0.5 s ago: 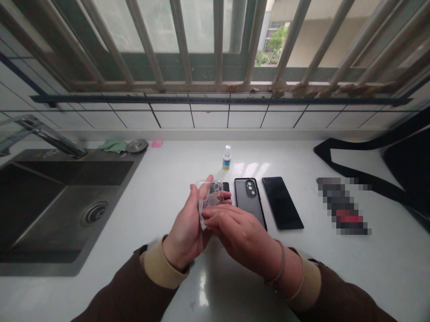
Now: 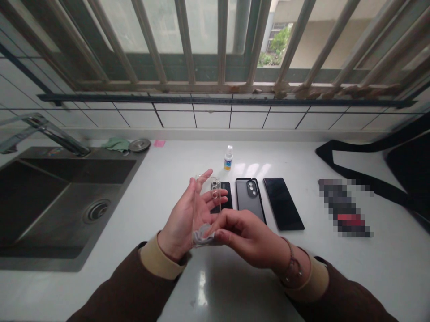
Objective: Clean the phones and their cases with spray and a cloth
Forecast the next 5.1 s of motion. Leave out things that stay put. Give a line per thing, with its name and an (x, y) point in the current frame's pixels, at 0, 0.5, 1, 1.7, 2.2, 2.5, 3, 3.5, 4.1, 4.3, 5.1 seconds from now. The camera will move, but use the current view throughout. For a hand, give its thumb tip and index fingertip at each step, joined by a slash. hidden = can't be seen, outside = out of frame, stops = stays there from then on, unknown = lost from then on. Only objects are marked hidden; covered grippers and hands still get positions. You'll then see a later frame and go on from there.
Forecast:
clear phone case: (207, 210) (214, 222) (203, 207) (216, 218) (200, 206) (207, 210) (216, 240) (211, 223) (198, 206) (205, 208) (207, 222)
grey cleaning cloth: (204, 235) (219, 194) (201, 232) (218, 200) (204, 233) (218, 216) (232, 195) (217, 194) (208, 234) (206, 238) (234, 199)
left hand: (195, 176)/(211, 171) (209, 183)/(225, 181) (189, 175)/(203, 171) (203, 182)/(215, 179) (181, 179)/(196, 171) (196, 178)/(210, 185) (218, 191)/(237, 213) (209, 182)/(222, 196) (184, 174)/(198, 184) (191, 177)/(204, 186) (213, 187)/(219, 200)
right hand: (216, 231)/(215, 235) (228, 209)/(216, 204) (211, 233)/(208, 234) (224, 215)/(212, 212) (211, 231)/(207, 235) (234, 201)/(230, 204) (243, 192)/(239, 195) (232, 206)/(220, 203) (213, 233)/(209, 239) (210, 235)/(210, 240) (246, 185)/(241, 190)

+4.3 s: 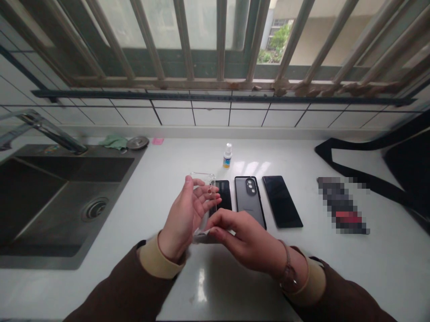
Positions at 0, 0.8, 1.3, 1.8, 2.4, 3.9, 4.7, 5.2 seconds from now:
clear phone case: (204, 206) (206, 220) (203, 226) (196, 221) (205, 233) (204, 211) (207, 216) (201, 201)
grey cleaning cloth: (205, 236) (232, 197) (213, 219) (245, 181) (205, 212) (191, 231) (239, 181) (220, 205)
left hand: (190, 175)/(203, 184) (212, 185)/(218, 198) (217, 189)/(221, 186) (196, 178)/(226, 187) (198, 184)/(209, 187) (194, 176)/(211, 178) (202, 181)/(221, 184) (184, 179)/(197, 175)
right hand: (209, 233)/(209, 238) (245, 183)/(240, 188) (223, 214)/(217, 215) (251, 182)/(245, 174) (214, 228)/(198, 222) (203, 263)/(189, 257) (245, 185)/(238, 179) (223, 206)/(215, 200)

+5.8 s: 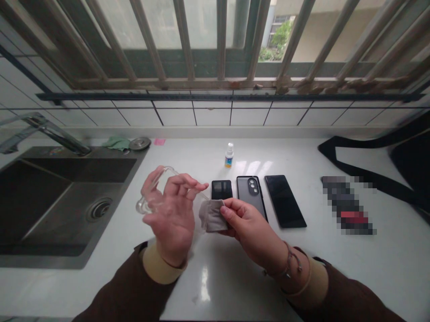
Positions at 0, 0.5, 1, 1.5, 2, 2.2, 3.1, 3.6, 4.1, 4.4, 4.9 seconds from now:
clear phone case: (161, 192) (181, 198) (211, 233) (208, 243) (204, 209) (195, 209) (208, 211) (181, 195) (183, 190) (218, 220) (204, 212)
grey cleaning cloth: (213, 216) (216, 225) (226, 193) (223, 203) (206, 218) (197, 231) (214, 197) (214, 213) (214, 219) (245, 181) (233, 189)
left hand: (138, 214)/(163, 173) (150, 175)/(181, 169) (220, 192)/(237, 217) (232, 202)/(239, 212) (207, 183)/(212, 193) (194, 180)/(209, 181) (193, 177)/(214, 178) (143, 173)/(167, 171) (183, 182)/(162, 166) (226, 206)/(220, 181) (212, 185)/(204, 175)
right hand: (218, 207)/(214, 210) (221, 208)/(220, 213) (237, 198)/(228, 191) (237, 215)/(223, 204) (225, 233)/(205, 227) (217, 248)/(194, 246) (228, 216)/(209, 205) (220, 213)/(211, 209) (222, 205)/(215, 207) (250, 195)/(243, 186) (248, 199)/(238, 190)

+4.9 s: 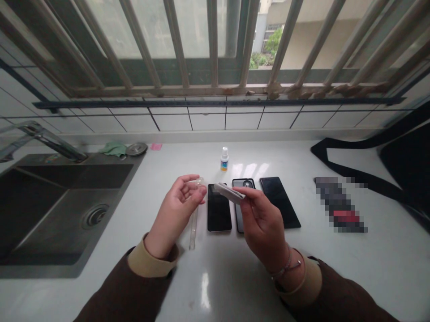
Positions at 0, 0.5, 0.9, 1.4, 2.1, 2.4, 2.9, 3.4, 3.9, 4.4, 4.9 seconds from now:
clear phone case: (196, 215) (188, 209) (186, 206) (184, 198) stops
grey cleaning cloth: (228, 192) (197, 259) (201, 269) (208, 271) (211, 273) (211, 277) (229, 191) (197, 228) (206, 213) (226, 190) (208, 211)
black phone with light rim: (219, 208) (219, 208) (219, 208) (219, 208) (218, 216) (214, 208) (221, 231) (202, 209) (210, 201) (225, 217) (204, 197)
left hand: (207, 189)/(200, 179) (198, 188)/(184, 183) (202, 184)/(188, 179) (221, 176)/(217, 184) (225, 214)/(220, 198) (204, 171)/(221, 183) (209, 184)/(238, 203) (182, 181)/(209, 187) (195, 185)/(221, 187) (219, 189)/(238, 187) (191, 183)/(209, 177)
right hand: (242, 201)/(232, 193) (213, 256)/(198, 257) (211, 265)/(199, 265) (212, 263)/(205, 266) (215, 260)/(207, 265) (210, 262)/(206, 267) (236, 201)/(225, 190) (208, 248)/(194, 248) (214, 230)/(198, 224) (233, 205)/(217, 195) (217, 225)/(199, 221)

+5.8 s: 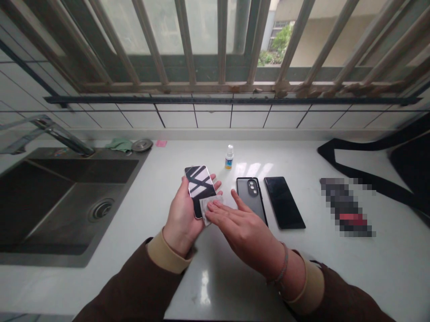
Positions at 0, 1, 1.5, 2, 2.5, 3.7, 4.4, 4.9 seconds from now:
grey cleaning cloth: (211, 208) (205, 224) (247, 180) (241, 183) (225, 206) (244, 182) (232, 191) (229, 198)
black phone with light rim: (202, 191) (198, 190) (218, 212) (215, 210) (202, 194) (217, 212) (205, 203) (180, 195)
left hand: (187, 178)/(207, 173) (180, 178)/(200, 169) (212, 182)/(239, 194) (212, 182)/(234, 194) (182, 179)/(203, 172) (212, 185)/(234, 196) (197, 176)/(221, 185) (180, 168)/(179, 176)
right hand: (221, 221)/(204, 217) (217, 227)/(201, 226) (258, 182)/(252, 177) (248, 182)/(242, 184) (227, 201)/(219, 201) (248, 184)/(239, 183) (240, 191)/(233, 187) (237, 194)/(229, 190)

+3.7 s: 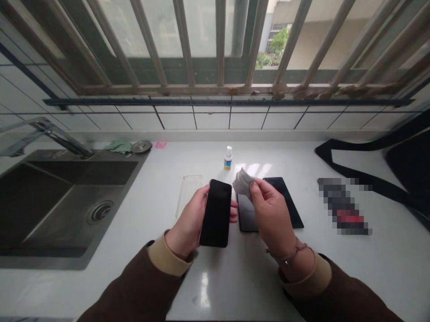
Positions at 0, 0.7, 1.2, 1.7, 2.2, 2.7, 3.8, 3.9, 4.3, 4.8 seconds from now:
grey cleaning cloth: (243, 182) (232, 191) (228, 199) (226, 200) (224, 203) (220, 208) (240, 195) (240, 195) (236, 189) (225, 195)
black phone with light rim: (216, 213) (205, 204) (180, 196) (187, 197) (191, 196) (195, 188) (191, 186) stops
black-edged smoky phone case: (249, 207) (249, 207) (249, 207) (249, 207) (249, 207) (249, 207) (241, 208) (241, 208) (236, 205) (226, 213)
left hand: (212, 186)/(233, 197) (197, 177)/(221, 186) (180, 169)/(179, 177) (194, 182)/(182, 173) (202, 187)/(188, 176) (206, 189)/(191, 173) (217, 187)/(218, 189) (217, 186)/(218, 187) (212, 179)/(216, 179) (210, 180)/(237, 185)
right hand: (247, 185)/(238, 183) (239, 191)/(233, 188) (236, 194)/(229, 191) (234, 195)/(227, 193) (232, 199)/(224, 197) (227, 206)/(219, 205) (249, 192)/(248, 197) (249, 191)/(246, 195) (244, 185)/(238, 186) (234, 194)/(226, 193)

